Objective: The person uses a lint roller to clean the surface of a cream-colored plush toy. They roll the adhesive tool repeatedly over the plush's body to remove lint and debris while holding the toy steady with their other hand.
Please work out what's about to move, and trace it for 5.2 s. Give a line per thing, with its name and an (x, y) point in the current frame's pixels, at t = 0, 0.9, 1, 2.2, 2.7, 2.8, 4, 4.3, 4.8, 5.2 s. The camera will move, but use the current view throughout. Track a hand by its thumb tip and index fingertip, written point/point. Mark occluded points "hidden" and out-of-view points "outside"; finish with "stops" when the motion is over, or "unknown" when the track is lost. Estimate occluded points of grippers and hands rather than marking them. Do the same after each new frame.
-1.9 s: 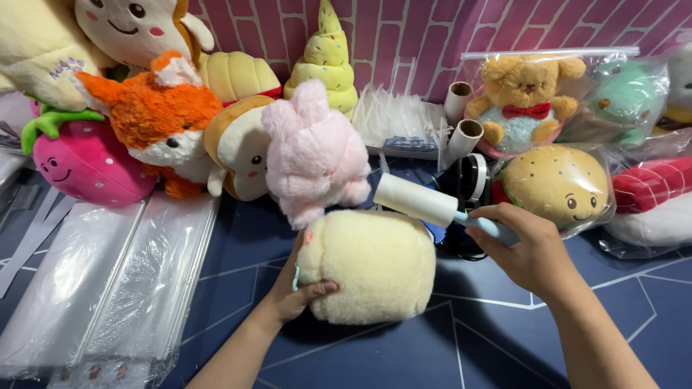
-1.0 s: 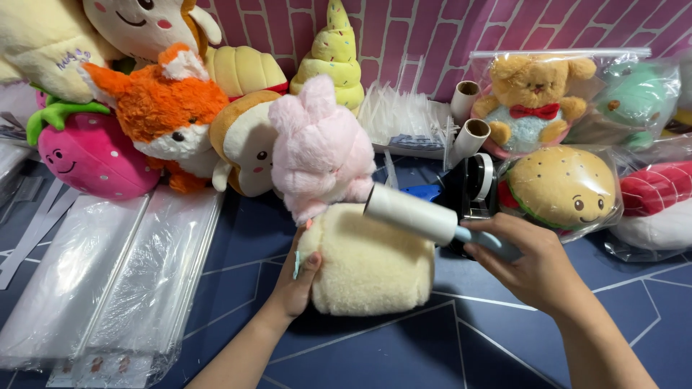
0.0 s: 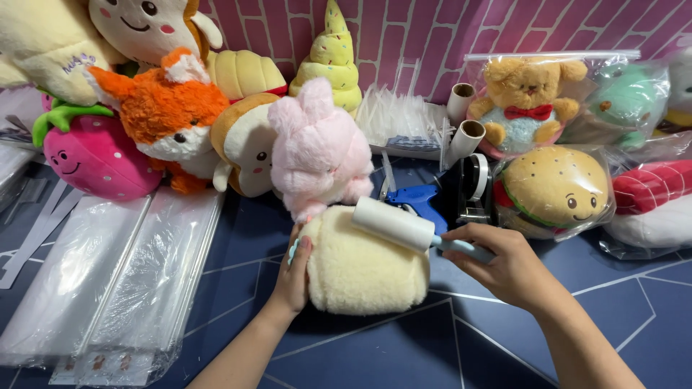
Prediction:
cream plush toy: (364, 260) (366, 274) (365, 273) (362, 265) (363, 266) (364, 273) stops
lint roller with light blue handle: (414, 232) (402, 256) (397, 278) (383, 292) (376, 295) (377, 283) (383, 286) (365, 338) (374, 305) (394, 261)
left hand: (306, 237)/(307, 215) (310, 236)/(324, 237) (309, 237)/(323, 240) (303, 225)/(332, 230) (305, 226)/(331, 229) (307, 234)/(325, 232) (310, 237)/(312, 219) (309, 237)/(311, 221) (312, 235)/(319, 218) (311, 236)/(318, 220)
right hand: (449, 252)/(443, 237) (441, 280)/(434, 264) (439, 300)/(427, 285) (430, 311)/(419, 294) (426, 314)/(414, 295) (422, 309)/(413, 292) (425, 313)/(415, 296) (410, 353)/(405, 337) (422, 325)/(405, 307) (435, 289)/(426, 266)

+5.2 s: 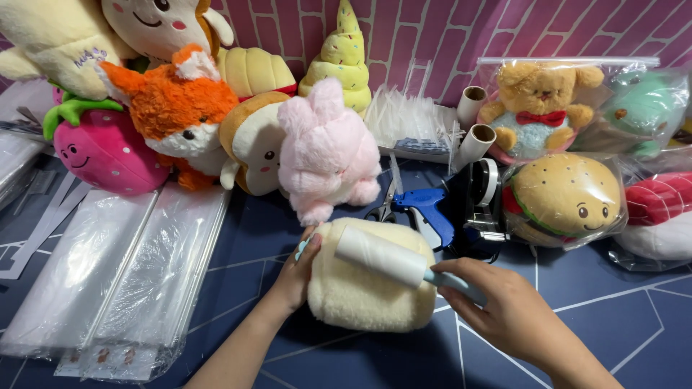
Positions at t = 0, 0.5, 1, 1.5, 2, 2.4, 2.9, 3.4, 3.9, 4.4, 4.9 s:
cream plush toy: (371, 274) (368, 271) (369, 269) (372, 268) (373, 268) (375, 275) (375, 276) (382, 295) (384, 281) (382, 296) (380, 284)
lint roller with light blue handle: (402, 265) (435, 311) (413, 342) (405, 332) (387, 342) (431, 237) (414, 249) (408, 253) (410, 333) (439, 258) (410, 344)
left hand: (319, 236)/(326, 220) (314, 232)/(329, 228) (316, 229)/(317, 228) (317, 229)/(321, 226) (320, 228)/(330, 235) (328, 236)/(328, 226) (331, 241)/(337, 241) (337, 265)/(343, 246) (330, 275)/(346, 240) (316, 300)/(349, 250) (321, 279)/(340, 242)
right hand: (443, 294)/(434, 270) (466, 323)/(456, 316) (445, 353)/(441, 343) (437, 348)/(443, 342) (416, 353)/(428, 348) (457, 258)/(464, 250) (441, 267)/(453, 259) (441, 273)/(454, 263) (440, 339)/(453, 323) (471, 286)/(480, 271) (445, 359)/(441, 337)

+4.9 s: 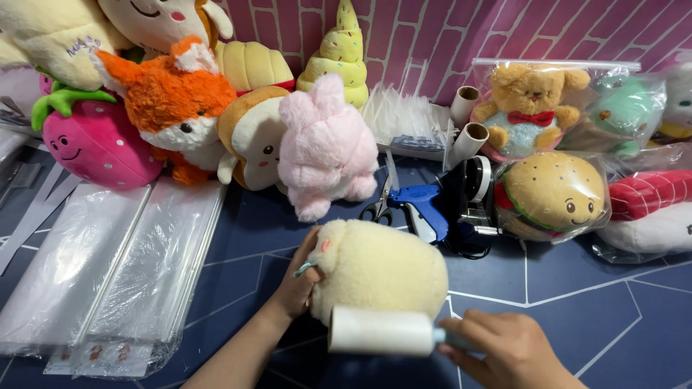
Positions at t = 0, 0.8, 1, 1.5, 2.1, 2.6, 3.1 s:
cream plush toy: (377, 276) (365, 266) (367, 261) (370, 254) (372, 255) (373, 253) (375, 275)
lint roller with light blue handle: (407, 334) (432, 256) (396, 303) (407, 271) (393, 281) (397, 282) (414, 300)
left hand: (321, 271)/(337, 236) (313, 254)/(326, 220) (313, 248)/(320, 216) (315, 227)/(322, 208) (316, 225)/(327, 214) (321, 227)/(332, 216) (320, 254)/(344, 223)
right hand: (441, 348)/(437, 326) (461, 292)/(460, 274) (431, 328)/(425, 314) (436, 302)/(431, 285) (426, 313)/(422, 298) (434, 309)/(430, 293) (454, 321)/(449, 309)

